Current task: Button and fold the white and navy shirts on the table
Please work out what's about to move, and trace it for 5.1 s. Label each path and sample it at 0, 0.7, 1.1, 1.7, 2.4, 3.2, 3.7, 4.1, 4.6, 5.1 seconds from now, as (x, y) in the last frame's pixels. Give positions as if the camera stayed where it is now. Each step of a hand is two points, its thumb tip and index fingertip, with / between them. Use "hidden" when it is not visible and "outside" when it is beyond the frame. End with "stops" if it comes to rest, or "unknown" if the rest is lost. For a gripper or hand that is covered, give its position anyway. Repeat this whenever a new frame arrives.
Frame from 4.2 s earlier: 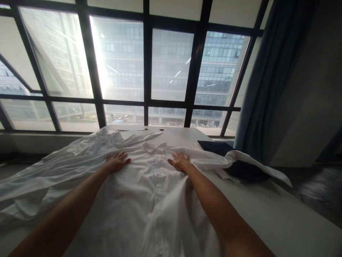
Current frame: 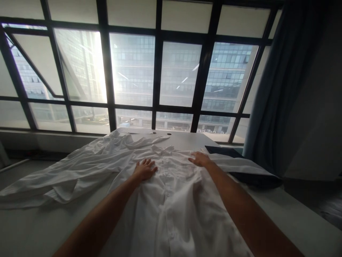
left hand: (157, 168)/(155, 162) (158, 170)/(158, 164) (161, 164)/(164, 163) unknown
right hand: (188, 158)/(191, 154) (178, 169)/(177, 164) (165, 162)/(166, 164) (168, 160)/(167, 163) (167, 162)/(166, 163) (165, 164)/(165, 164) (166, 162)/(166, 163) (167, 162)/(167, 163) (168, 160)/(169, 164) (167, 163)/(168, 166)

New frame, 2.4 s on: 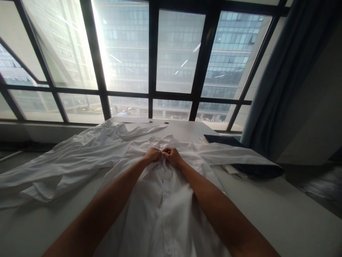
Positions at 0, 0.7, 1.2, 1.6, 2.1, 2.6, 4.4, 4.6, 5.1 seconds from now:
left hand: (161, 152)/(161, 156) (165, 151)/(161, 158) (161, 152)/(161, 151) (161, 152)/(161, 156) (162, 151)/(162, 155) (161, 154)/(162, 151) (161, 152)/(158, 150) (167, 143)/(164, 143) (168, 143)/(170, 142)
right hand: (163, 153)/(162, 154) (161, 155)/(161, 154) (162, 153)/(162, 154) (162, 153)/(163, 154) (164, 151)/(165, 155) (163, 154)/(165, 157) (171, 141)/(172, 142) (173, 137)/(172, 138) (174, 140)/(169, 136)

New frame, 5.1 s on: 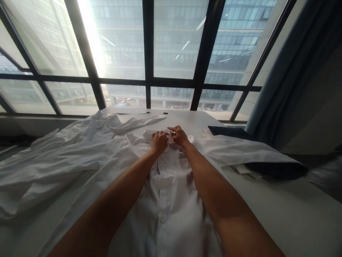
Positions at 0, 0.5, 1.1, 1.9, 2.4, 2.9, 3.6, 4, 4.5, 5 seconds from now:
white button-up shirt: (162, 184) (162, 184) (164, 180) (163, 196) stops
left hand: (166, 138)/(169, 135) (161, 138)/(158, 134) (155, 140)/(154, 134) (157, 172)/(159, 160) (156, 169)/(156, 172) (161, 168)/(157, 174) (161, 166)/(158, 173) (160, 167)/(161, 173) (163, 165)/(159, 174) (161, 168)/(157, 174)
right hand: (173, 134)/(168, 129) (167, 138)/(167, 136) (163, 140)/(168, 133) (162, 166)/(164, 157) (160, 170)/(164, 168) (164, 163)/(164, 168) (160, 169)/(162, 170) (160, 169)/(163, 168) (163, 169)/(163, 167) (165, 170)/(164, 167)

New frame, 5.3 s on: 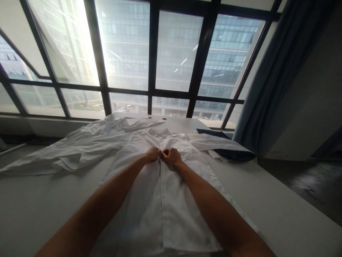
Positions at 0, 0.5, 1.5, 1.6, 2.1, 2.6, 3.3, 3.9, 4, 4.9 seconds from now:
white button-up shirt: (162, 170) (162, 169) (162, 170) (162, 170) (163, 171) (163, 173) (163, 178) (163, 178) (163, 178) (163, 171)
left hand: (161, 153)/(159, 156) (161, 154)/(158, 157) (162, 152)/(160, 156) (161, 152)/(160, 153) (164, 159)/(163, 151) (163, 163)/(161, 154) (162, 171)/(163, 161) (164, 182)/(167, 167) (164, 175)/(165, 163) unknown
right hand: (162, 153)/(163, 154) (162, 154)/(163, 156) (164, 152)/(164, 155) (164, 152)/(163, 155) (161, 158)/(164, 150) (159, 166)/(164, 153) (159, 171)/(164, 157) (170, 158)/(172, 154) (171, 163)/(176, 155) (182, 147)/(186, 143)

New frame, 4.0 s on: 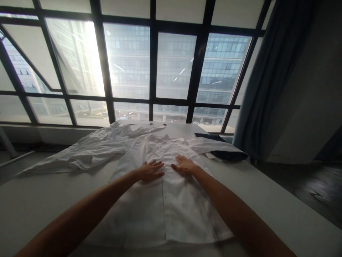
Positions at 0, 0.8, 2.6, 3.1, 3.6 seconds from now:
white button-up shirt: (164, 175) (164, 171) (163, 165) stops
right hand: (171, 162)/(176, 156) (181, 149)/(185, 146) (162, 140)/(165, 138) stops

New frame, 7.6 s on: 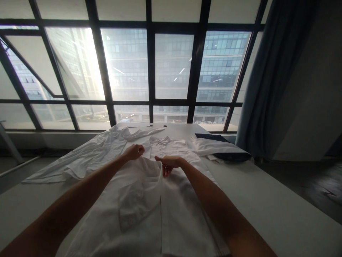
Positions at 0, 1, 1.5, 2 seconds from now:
left hand: (146, 153)/(144, 154) (136, 138)/(133, 143) (146, 147)/(144, 145) (144, 158)/(143, 151)
right hand: (154, 157)/(160, 172) (156, 168)/(158, 168) (154, 176)/(151, 172) (185, 177)/(184, 176)

